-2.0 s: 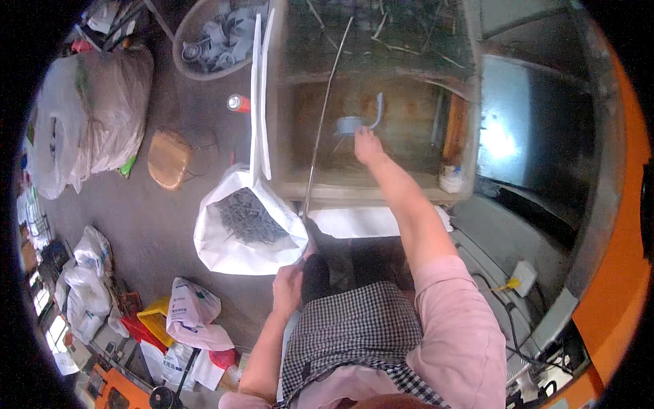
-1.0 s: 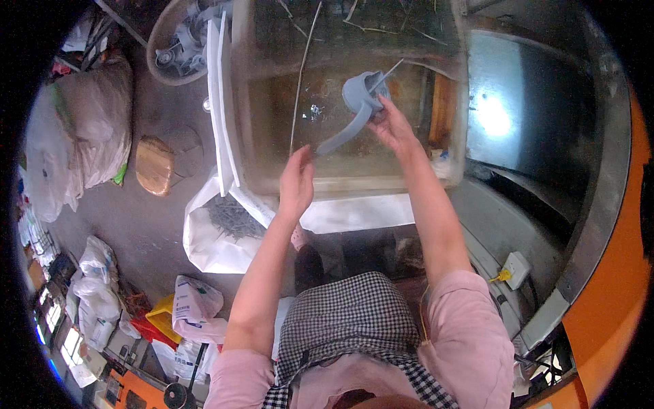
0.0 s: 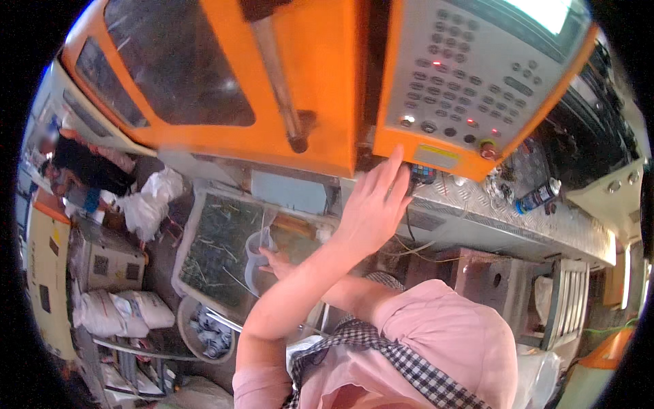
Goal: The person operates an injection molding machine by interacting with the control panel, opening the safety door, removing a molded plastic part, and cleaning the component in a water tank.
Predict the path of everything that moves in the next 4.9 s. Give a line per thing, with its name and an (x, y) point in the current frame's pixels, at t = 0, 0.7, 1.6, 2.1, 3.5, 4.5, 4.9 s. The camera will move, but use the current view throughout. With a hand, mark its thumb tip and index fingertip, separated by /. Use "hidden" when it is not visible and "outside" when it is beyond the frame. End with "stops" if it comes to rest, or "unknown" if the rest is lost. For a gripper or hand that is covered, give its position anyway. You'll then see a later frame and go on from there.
grey molded plastic part with curved handle: (259, 251) (258, 233) (250, 251) (247, 254) (234, 329) (218, 337) (219, 339)
orange sliding safety door: (240, 77) (240, 77) (209, 43) (231, 52) (210, 110) stops
thin grey plastic sprue: (263, 222) hidden (246, 233) (240, 235) (212, 332) (220, 374) (224, 392)
left hand: (405, 201)/(403, 172) (331, 88)/(290, 71) (265, 104)/(246, 104) (300, 115)/(283, 116) (253, 353)/(237, 349) (239, 361)/(226, 359) (240, 370)/(230, 371)
right hand: (265, 251)/(263, 253) (263, 238)/(254, 240) (251, 248)/(247, 254) (246, 252)/(246, 256) (244, 344)/(241, 329) (231, 359)/(207, 340) (233, 360)/(210, 341)

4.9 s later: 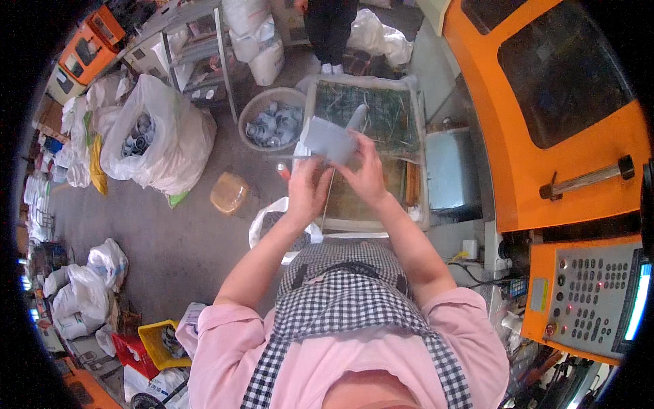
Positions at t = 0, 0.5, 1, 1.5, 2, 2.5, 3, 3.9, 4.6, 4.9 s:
grey molded plastic part with curved handle: (332, 139) (365, 142) (380, 161) (373, 154) (373, 167) (383, 186) (385, 186) (382, 166) stops
long thin metal rod: (326, 207) (326, 207) (326, 207) (326, 207) (326, 207) (326, 207) (326, 207) (334, 175) (356, 177) (398, 204)
left hand: (327, 172)/(322, 161) (274, 227)/(274, 226) (275, 238)/(268, 236) (315, 208)/(308, 191) (314, 223)/(312, 214) (313, 240)/(310, 233) (310, 271)/(306, 267) (304, 295)/(301, 293) (304, 270)/(301, 266) (303, 265)/(301, 260)
right hand: (337, 161)/(357, 134) (386, 148)/(365, 147) (396, 169)/(377, 166) (386, 163)/(369, 160) (388, 175)/(372, 170) (392, 191)/(382, 187) (385, 187)/(388, 190) (322, 223)/(325, 223) (366, 228)/(370, 220) (407, 262)/(412, 254)

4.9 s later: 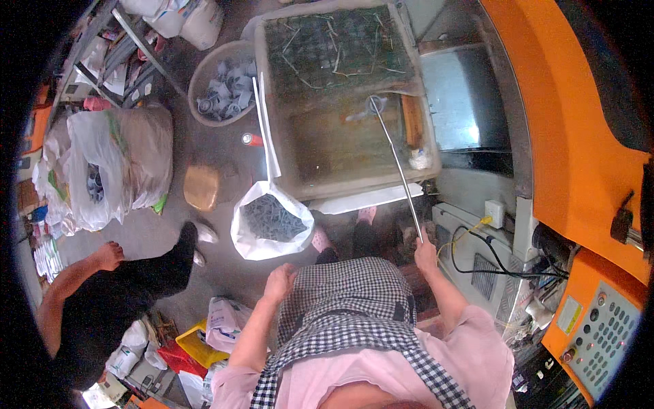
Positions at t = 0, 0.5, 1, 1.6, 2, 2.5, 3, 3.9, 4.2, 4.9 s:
long thin metal rod: (398, 164) (398, 152) (409, 158) (397, 134) (384, 105) (393, 130) (375, 125) (376, 116) (375, 104) (379, 156)
left hand: (294, 275)/(291, 268) (296, 267)/(293, 260) (306, 264)/(301, 259) (310, 255)/(306, 251) (313, 256)/(310, 249) (312, 254)/(308, 249) (305, 262)/(301, 256) (306, 259)/(304, 253) (306, 256)/(305, 252) (294, 269)/(290, 263)
right hand: (418, 240)/(424, 227) (409, 204)/(414, 196) (424, 231)/(427, 222) (404, 182)/(406, 177) (391, 140)/(394, 135) (407, 183)/(409, 175) (394, 170)/(395, 162) (391, 166)/(393, 159) (388, 149)/(391, 141) (408, 221)/(409, 212)

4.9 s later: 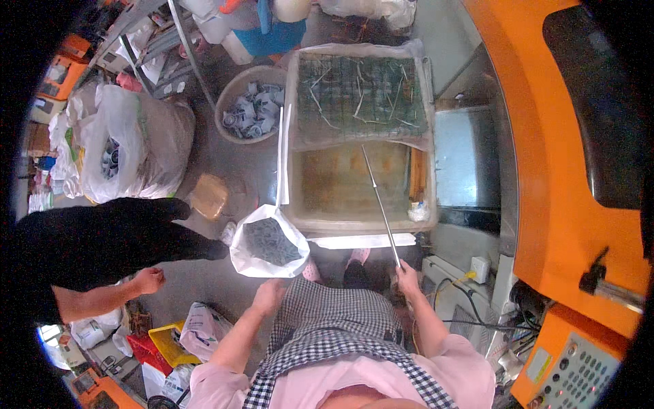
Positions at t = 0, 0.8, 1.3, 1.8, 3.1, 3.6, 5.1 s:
long thin metal rod: (380, 204) (321, 175) (308, 172) stops
left hand: (284, 291)/(281, 285) (244, 318)/(243, 317) (265, 338)/(265, 337) (275, 322)/(273, 321) (246, 302)/(244, 299) (241, 273)/(240, 270) (258, 267)/(254, 264)
right hand: (397, 267)/(400, 259) (334, 231)/(341, 220) (314, 232)/(321, 216) (349, 256)/(347, 241) (364, 262)/(372, 258) (391, 297)/(396, 296) (398, 295)/(403, 288)

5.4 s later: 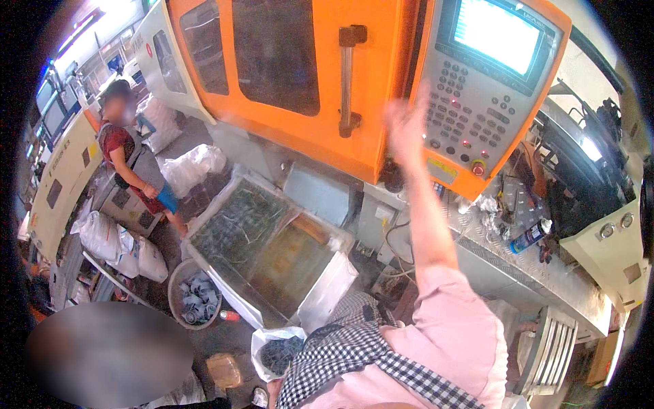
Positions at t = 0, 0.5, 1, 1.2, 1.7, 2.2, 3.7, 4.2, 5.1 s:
left hand: (282, 376)/(279, 379) (286, 373)/(285, 374) outside (311, 399)/(316, 400) outside outside outside outside outside
right hand: (392, 111)/(424, 88) (297, 235)/(291, 222) (217, 242)/(193, 264) (216, 247)/(203, 266) (289, 279)/(292, 285) (259, 301)/(260, 312) (205, 370)/(182, 361) (321, 305)/(324, 295) (326, 307)/(327, 295)

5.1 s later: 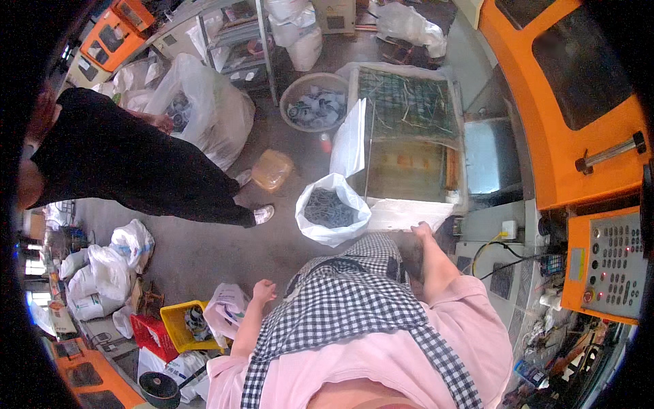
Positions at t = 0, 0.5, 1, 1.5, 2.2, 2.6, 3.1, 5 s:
left hand: (274, 286)/(273, 284) (273, 282)/(273, 281) (272, 286)/(270, 285) (292, 269)/(293, 267) (280, 281)/(280, 279) (278, 284)/(278, 283) (279, 278)/(280, 275) (275, 277)/(274, 274)
right hand: (410, 227)/(420, 221) (448, 175)/(474, 173) (411, 204)/(426, 198) (438, 237)/(445, 233) (415, 214)/(427, 211) (425, 243)/(439, 242) (417, 242)/(431, 238) (415, 252)/(423, 251)

